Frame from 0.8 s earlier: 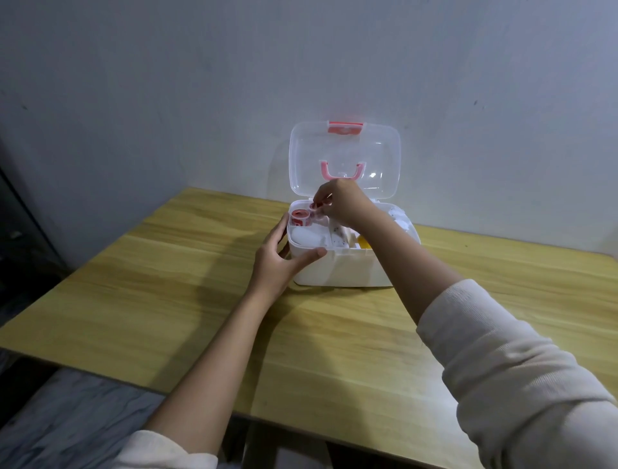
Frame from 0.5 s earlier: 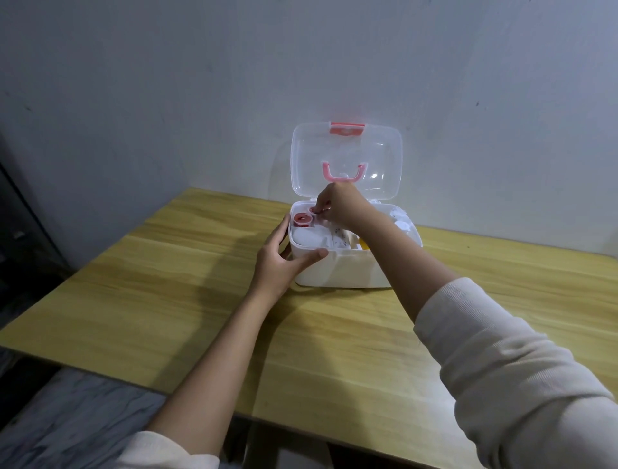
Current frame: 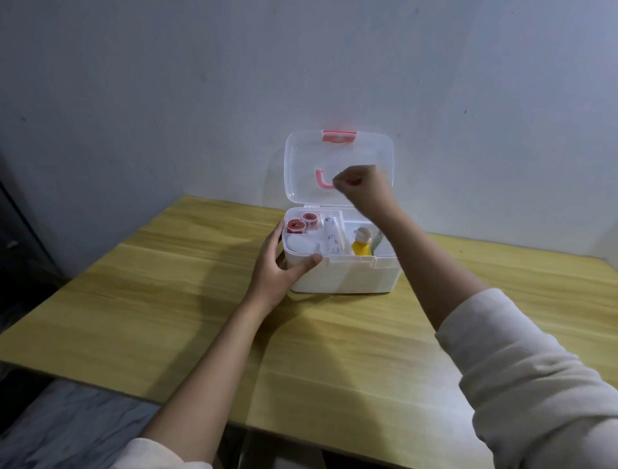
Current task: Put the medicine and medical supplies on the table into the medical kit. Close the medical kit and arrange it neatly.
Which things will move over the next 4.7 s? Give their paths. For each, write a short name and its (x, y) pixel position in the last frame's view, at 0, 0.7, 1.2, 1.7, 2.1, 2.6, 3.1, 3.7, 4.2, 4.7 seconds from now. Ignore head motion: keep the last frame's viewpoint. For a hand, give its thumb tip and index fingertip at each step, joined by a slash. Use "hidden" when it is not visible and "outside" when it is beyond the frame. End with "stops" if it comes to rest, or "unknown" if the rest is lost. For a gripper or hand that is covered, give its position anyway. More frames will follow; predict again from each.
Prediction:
white medical kit with clear lid and red latch: (342, 246) (346, 245) (351, 245) (352, 249) (353, 249) (352, 252) (352, 252) (376, 251) (416, 235) (415, 223)
left hand: (323, 257)/(290, 217) (318, 255)/(290, 220) (325, 257)/(300, 222) (330, 257)/(301, 221) (324, 243)/(295, 219) (323, 244)/(299, 221) (323, 244)/(298, 222) (351, 243)/(323, 215) (397, 229)/(364, 201) (397, 215)/(363, 193)
right hand: (340, 180)/(337, 182) (400, 176)/(389, 182) (414, 200)/(400, 205) (416, 221)/(408, 214) (412, 215)/(410, 206) (377, 241)/(381, 219) (366, 265)/(383, 222) (394, 267)/(438, 221) (434, 251)/(475, 213) (432, 236)/(470, 203)

